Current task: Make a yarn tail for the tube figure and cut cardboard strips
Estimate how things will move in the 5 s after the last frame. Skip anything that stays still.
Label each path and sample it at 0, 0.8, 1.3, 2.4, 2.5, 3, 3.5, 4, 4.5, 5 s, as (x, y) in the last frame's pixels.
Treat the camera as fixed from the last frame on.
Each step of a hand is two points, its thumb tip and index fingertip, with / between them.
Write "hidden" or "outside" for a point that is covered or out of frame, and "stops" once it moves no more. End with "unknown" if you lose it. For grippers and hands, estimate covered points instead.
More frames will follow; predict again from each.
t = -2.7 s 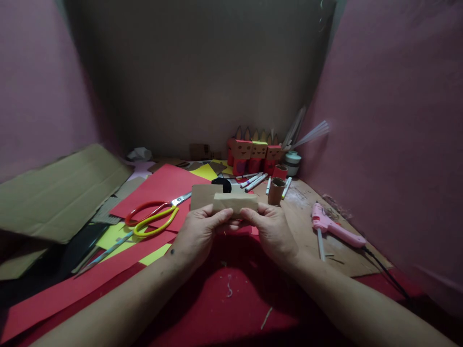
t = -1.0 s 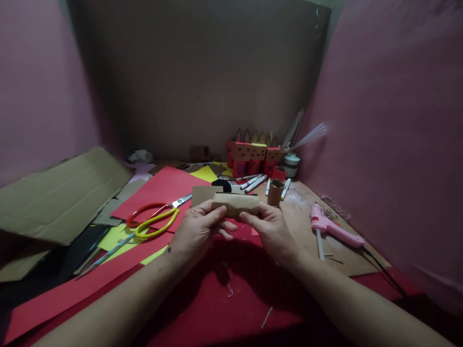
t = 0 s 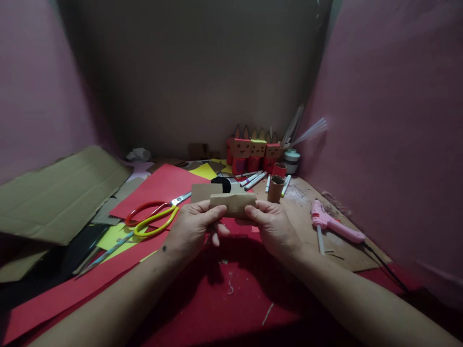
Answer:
wide cardboard tube: (233, 204) (234, 204) (235, 202) (236, 200) (238, 202) (236, 201) (239, 203) (238, 202) (236, 199) (246, 205)
left hand: (229, 208)/(233, 209) (233, 214)/(236, 206) (230, 207)/(234, 203) (232, 206)/(237, 206) (234, 208)/(237, 206) (231, 208)/(233, 202) (231, 202)/(237, 210) (235, 210)/(238, 208) (234, 208)/(236, 200) (225, 223)/(244, 224)
right hand: (244, 208)/(238, 207) (241, 212)/(235, 204) (239, 216)/(234, 201) (245, 206)/(240, 196) (245, 206)/(241, 199) (247, 204)/(240, 198) (240, 213)/(237, 203) (245, 206)/(236, 203) (250, 204)/(244, 200) (257, 198)/(254, 184)

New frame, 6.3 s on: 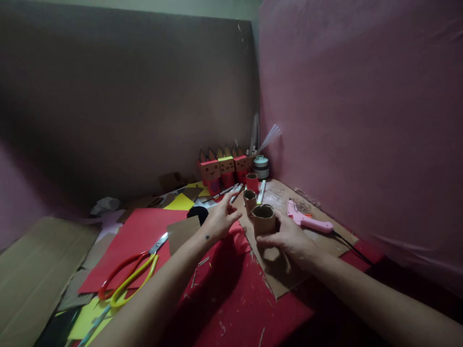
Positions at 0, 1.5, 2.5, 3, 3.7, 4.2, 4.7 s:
wide cardboard tube: (264, 222) hidden (249, 207) stops
narrow cardboard tube: (250, 201) (238, 196) (234, 197) stops
large cardboard sheet: (40, 275) (40, 275) (15, 295) (21, 238) (206, 277) (198, 240) (199, 232)
left hand: (241, 211)/(239, 193) (241, 196)/(238, 194) outside outside (140, 234)/(145, 223) (121, 219)/(139, 224) (176, 234)/(184, 226)

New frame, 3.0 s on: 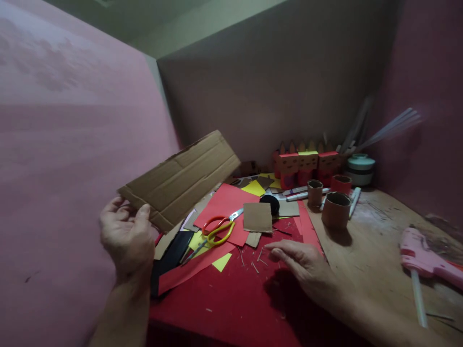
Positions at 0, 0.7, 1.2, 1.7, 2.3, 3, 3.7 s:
large cardboard sheet: (181, 180) (273, 255) (269, 220) (268, 215) (275, 209) (279, 200) (278, 202)
left hand: (150, 206)/(122, 194) (230, 199)/(232, 192) (218, 184)/(227, 192) (253, 208)/(259, 205) (262, 214)/(267, 213) (278, 233)/(266, 208) (277, 232)/(262, 206)
right hand: (273, 249)/(264, 255) (311, 213)/(288, 225) (287, 230)/(279, 222) (294, 220)/(280, 217) (283, 242)/(276, 226) (287, 240)/(280, 213) (281, 240)/(278, 228)

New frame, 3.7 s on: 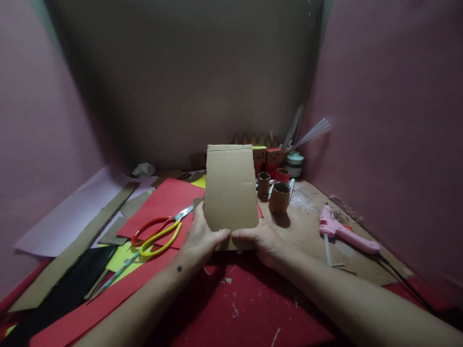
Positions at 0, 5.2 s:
large cardboard sheet: (231, 195) (235, 177)
right hand: (234, 237)/(231, 224) (230, 220)/(228, 205)

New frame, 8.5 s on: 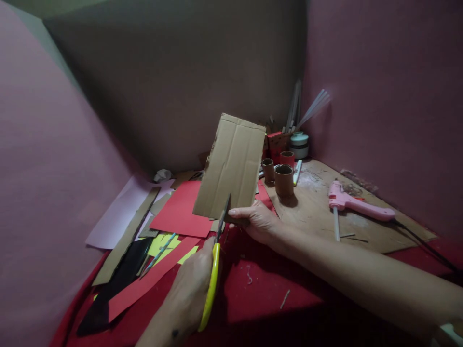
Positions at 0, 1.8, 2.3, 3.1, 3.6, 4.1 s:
large cardboard sheet: (232, 168) (231, 176) (232, 174) (232, 181) (225, 182) (225, 180)
right hand: (230, 214)/(228, 202) (234, 194)/(236, 179) (234, 195)/(236, 183) (236, 197)/(237, 187) (241, 180)/(243, 180) (237, 179)/(238, 180)

